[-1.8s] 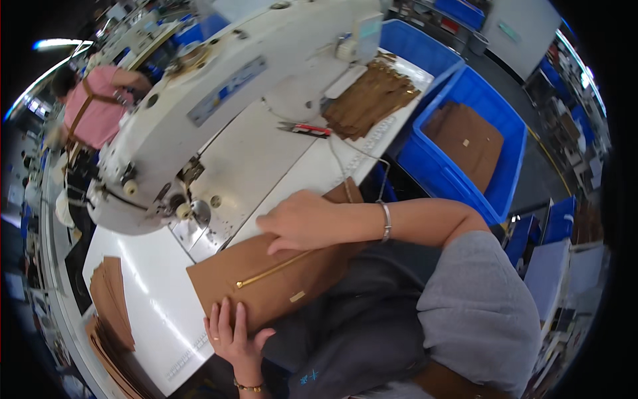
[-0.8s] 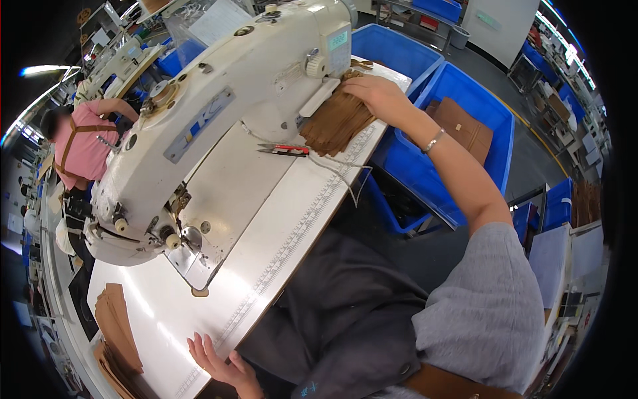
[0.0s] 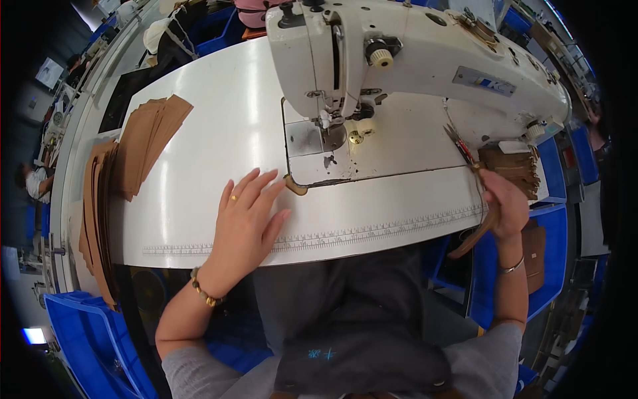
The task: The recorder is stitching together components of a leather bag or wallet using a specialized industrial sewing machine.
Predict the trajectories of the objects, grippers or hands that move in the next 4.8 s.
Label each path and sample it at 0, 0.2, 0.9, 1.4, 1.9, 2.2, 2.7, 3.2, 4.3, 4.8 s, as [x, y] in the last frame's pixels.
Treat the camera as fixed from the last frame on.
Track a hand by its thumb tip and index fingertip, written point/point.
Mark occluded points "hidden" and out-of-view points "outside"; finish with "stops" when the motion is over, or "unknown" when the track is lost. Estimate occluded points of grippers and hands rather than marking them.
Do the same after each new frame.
brown zipper with gold teeth: [480, 227] [381, 204] [333, 176] [369, 135] [336, 179] [344, 165] [349, 211] [342, 229] [344, 195] [344, 195]
small brown pocket lining piece: hidden hidden hidden hidden hidden hidden [142, 133] [284, 212] [342, 208] [346, 213]
left hand: [281, 215]/[279, 184] [302, 152]/[306, 125] [290, 144]/[302, 122] [360, 136]/[281, 18] [253, 139]/[206, 86] [157, 162]/[146, 151] [127, 163]/[129, 164] [268, 237]/[267, 214] [311, 190]/[316, 159] [316, 194]/[325, 164]
right hand: [479, 190]/[485, 179] [385, 209]/[381, 198] [359, 154]/[341, 137] [353, 162]/[341, 150] [353, 166]/[342, 153] [367, 137]/[348, 127] [363, 185]/[353, 171] [350, 203]/[332, 193] [349, 172]/[333, 153] [349, 169]/[342, 160]

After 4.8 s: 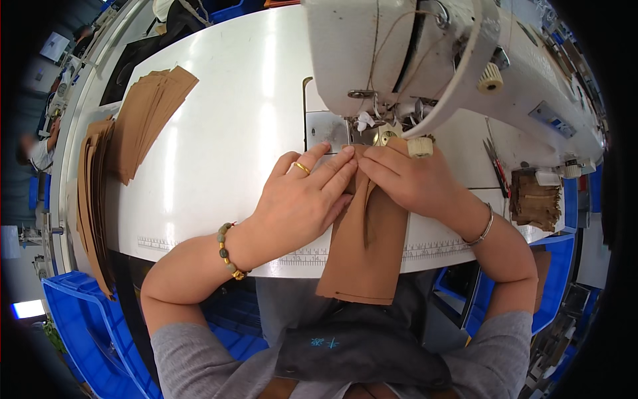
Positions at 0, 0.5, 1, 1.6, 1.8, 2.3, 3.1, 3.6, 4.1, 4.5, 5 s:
brown zipper with gold teeth: [367, 204] [370, 205] [373, 190] [410, 231] [416, 235] [411, 252] [379, 207] [364, 213] [363, 214] [361, 208] [361, 215]
small brown pocket lining piece: [367, 224] [370, 220] [375, 207] [374, 199] [375, 199] [377, 201] [377, 204] [380, 202] [379, 205] [378, 204] [380, 212]
left hand: [335, 198]/[349, 165] [339, 193]/[353, 155] [342, 174]/[351, 141] [328, 288]/[348, 270] [331, 271]/[348, 246] [355, 211]/[352, 147] [356, 228]/[351, 151] [338, 230]/[351, 165] [337, 228]/[349, 165] [338, 215]/[348, 155] [336, 222]/[350, 160]
right hand: [376, 175]/[370, 163] [378, 177]/[369, 165] [381, 160]/[363, 141] [376, 282]/[356, 262] [377, 285]/[360, 263] [383, 284]/[363, 265] [375, 198]/[365, 186] [374, 202]/[364, 186] [372, 197]/[363, 164] [370, 196]/[361, 155] [371, 206]/[362, 162]

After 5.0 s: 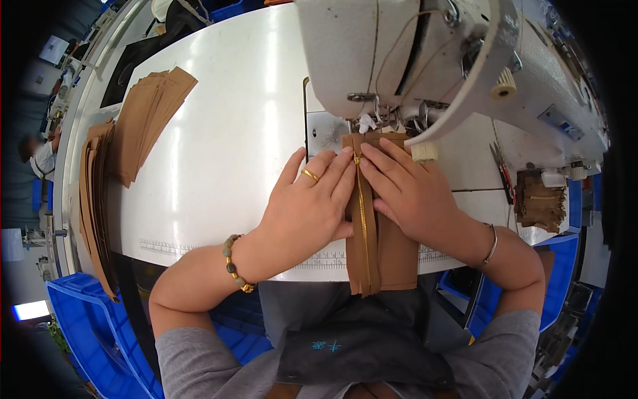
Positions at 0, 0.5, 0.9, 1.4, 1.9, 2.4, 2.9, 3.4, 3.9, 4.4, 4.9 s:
brown zipper with gold teeth: [364, 217] [365, 215] [368, 211] [370, 206] [362, 204] [364, 202] [363, 203] [363, 203] [361, 204] [363, 204] [370, 203]
small brown pocket lining piece: [383, 214] [381, 214] [385, 213] [386, 209] [389, 202] [391, 202] [391, 201] [390, 208] [389, 206] [387, 206] [390, 201]
left hand: [338, 224]/[352, 161] [340, 224]/[352, 156] [347, 218]/[356, 154] [347, 209]/[356, 148] [342, 218]/[364, 185] [348, 256]/[366, 230] [345, 258]/[364, 232] [358, 274]/[364, 232] [352, 281]/[360, 267] [348, 286]/[361, 278] [88, 221]/[82, 214]
right hand: [374, 207]/[365, 164] [374, 209]/[364, 156] [379, 204]/[370, 154] [380, 196]/[372, 147] [379, 273]/[372, 250] [373, 278]/[372, 276] [371, 280]/[370, 276] [366, 204]/[368, 170] [358, 234]/[359, 161] [362, 249]/[358, 168] [373, 244]/[364, 159]

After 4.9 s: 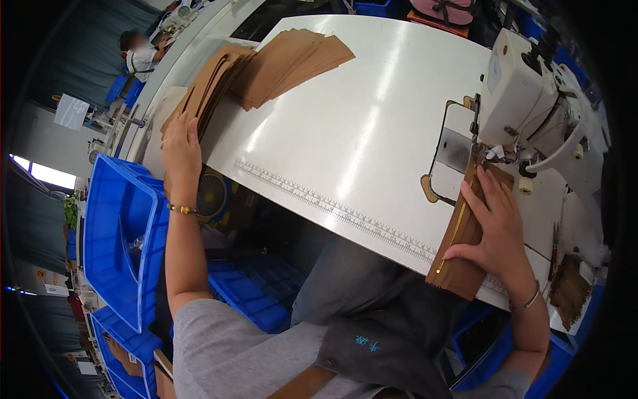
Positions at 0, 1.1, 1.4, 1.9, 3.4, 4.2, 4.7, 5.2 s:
brown zipper with gold teeth: [458, 221] [437, 260] [427, 262] [444, 256] [455, 219] stops
small brown pocket lining piece: [473, 227] [468, 236] [471, 285] [441, 267] hidden hidden hidden hidden
large brown leather panel with slot: [197, 95] [394, 228] [421, 252] [415, 260] [427, 213] stops
left hand: [193, 117]/[188, 108] [388, 299]/[433, 242] [452, 243]/[482, 213] [450, 202]/[465, 172] [447, 187]/[463, 160] [442, 185]/[465, 171] [442, 185]/[466, 172] [448, 187]/[464, 170]
right hand: [443, 258]/[467, 184] [438, 250]/[463, 185] [453, 230]/[460, 191] [445, 244]/[465, 193] [447, 244]/[462, 193] [452, 239]/[463, 193] [461, 233]/[463, 194] [468, 230]/[468, 199]

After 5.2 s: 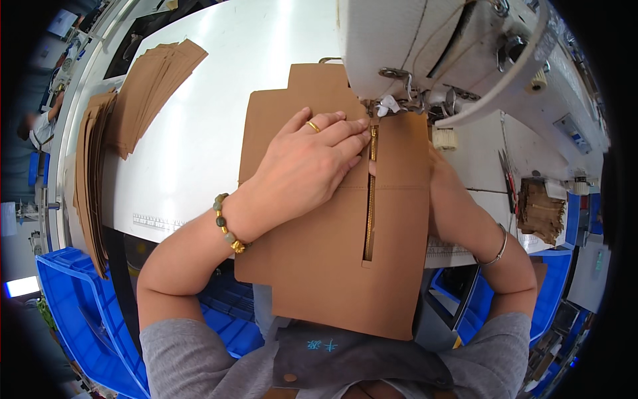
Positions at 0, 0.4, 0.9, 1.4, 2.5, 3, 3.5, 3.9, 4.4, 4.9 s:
brown zipper with gold teeth: [372, 193] [370, 192] [371, 193] [371, 190] [371, 187] [372, 191] [371, 189] [373, 185] [371, 177] [373, 170]
small brown pocket lining piece: hidden [425, 234] [426, 240] [425, 240] [428, 223] [426, 236] [425, 237] [427, 234] [427, 226] [426, 220]
large brown leather panel with slot: [335, 196] [335, 195] [336, 194] [336, 192] [335, 190] [336, 192] [335, 192] [335, 188] [336, 181] [337, 176]
left hand: [350, 160]/[364, 133] [361, 177]/[365, 133] [361, 177]/[366, 133] [362, 176]/[366, 132] [359, 173]/[363, 130] [358, 179]/[370, 144] [356, 195]/[367, 150] [358, 194]/[368, 144] [357, 183]/[366, 134] [358, 178]/[365, 129]
right hand: [391, 198]/[378, 166] [406, 165]/[416, 137] [379, 191]/[381, 133] [378, 189]/[382, 136] [451, 99]/[443, 92] [385, 160]/[386, 142] [378, 177]/[377, 143] [376, 179]/[379, 139] [378, 169]/[381, 133] [385, 156]/[397, 140]

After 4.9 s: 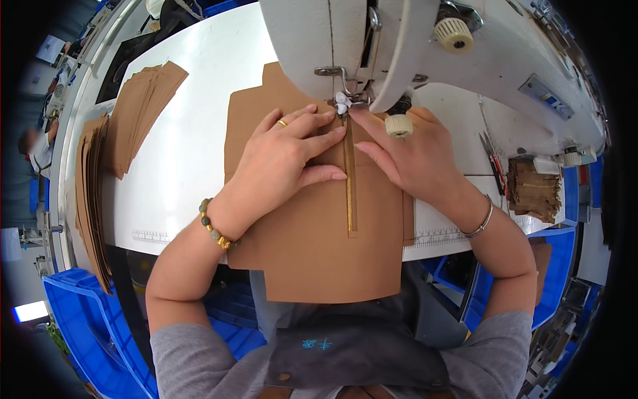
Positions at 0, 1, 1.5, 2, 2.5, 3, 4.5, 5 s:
brown zipper with gold teeth: [350, 168] [351, 162] [350, 156] [352, 164] [352, 164] [350, 165] [349, 163] [350, 149]
small brown pocket lining piece: [409, 211] [392, 204] [390, 204] [408, 180] [408, 179] [408, 178] [409, 239] hidden
large brown leather panel with slot: [316, 178] [306, 174] [305, 174] [313, 169] [314, 169] [314, 170] [313, 173] [315, 160]
left hand: [336, 177]/[339, 129] [319, 231]/[324, 220] [314, 226]/[318, 226] [326, 273]/[352, 238] [330, 269]/[352, 240] [350, 294]/[352, 241] [344, 245]/[339, 176] [344, 228]/[341, 158]
right hand: [361, 153]/[371, 136] [362, 251]/[355, 236] [368, 251]/[361, 236] [369, 269]/[363, 246] [371, 269]/[363, 250] [397, 268]/[398, 257] [362, 225]/[349, 168] [368, 231]/[363, 174]

